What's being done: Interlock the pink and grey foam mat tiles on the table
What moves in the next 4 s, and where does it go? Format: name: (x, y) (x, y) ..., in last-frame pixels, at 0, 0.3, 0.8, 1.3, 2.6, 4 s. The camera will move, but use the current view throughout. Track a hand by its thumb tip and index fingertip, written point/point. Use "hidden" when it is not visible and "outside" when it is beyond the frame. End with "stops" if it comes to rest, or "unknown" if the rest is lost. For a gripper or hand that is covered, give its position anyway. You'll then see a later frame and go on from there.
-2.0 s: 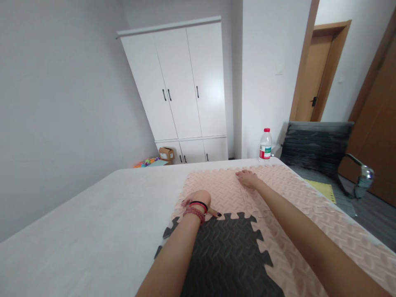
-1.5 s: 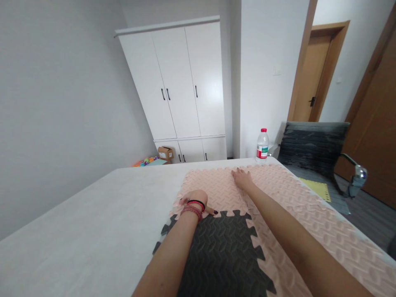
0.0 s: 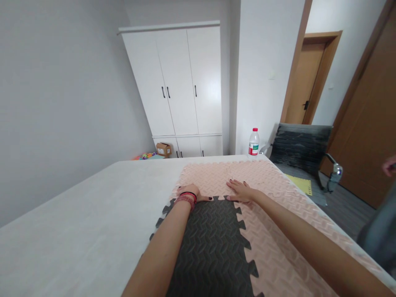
left hand: (213, 197)/(196, 191) (212, 197)/(195, 190) (205, 197)/(192, 186) (184, 184)/(180, 182) (248, 194)/(238, 183) (217, 189)/(214, 185)

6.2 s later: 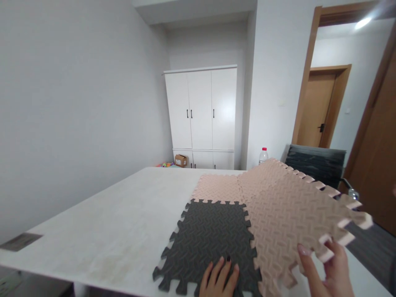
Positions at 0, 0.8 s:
pink foam mat tile: (259, 177) (241, 176)
pink foam mat tile: (294, 216) (244, 209)
left hand: (229, 277)/(237, 267) outside/(243, 275)
right hand: (298, 246)/(320, 232) (259, 270)/(257, 237)

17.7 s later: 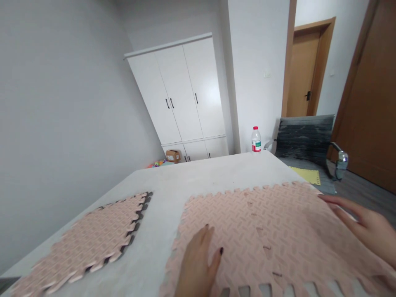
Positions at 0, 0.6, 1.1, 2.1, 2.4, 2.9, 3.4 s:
pink foam mat tile: (93, 237) (93, 237) (93, 237) (93, 237) (93, 237) (89, 240) (125, 201)
left hand: (216, 250)/(213, 230) (275, 264)/(268, 233) (280, 257)/(268, 236) (280, 261)/(269, 241) (210, 246)/(204, 224) (122, 253)/(115, 264) (118, 217)/(109, 218)
right hand: (332, 213)/(322, 201) (246, 207)/(242, 193) (248, 201)/(243, 192) (248, 212)/(245, 199) (248, 214)/(246, 199) (248, 214)/(245, 199) (252, 195)/(247, 190)

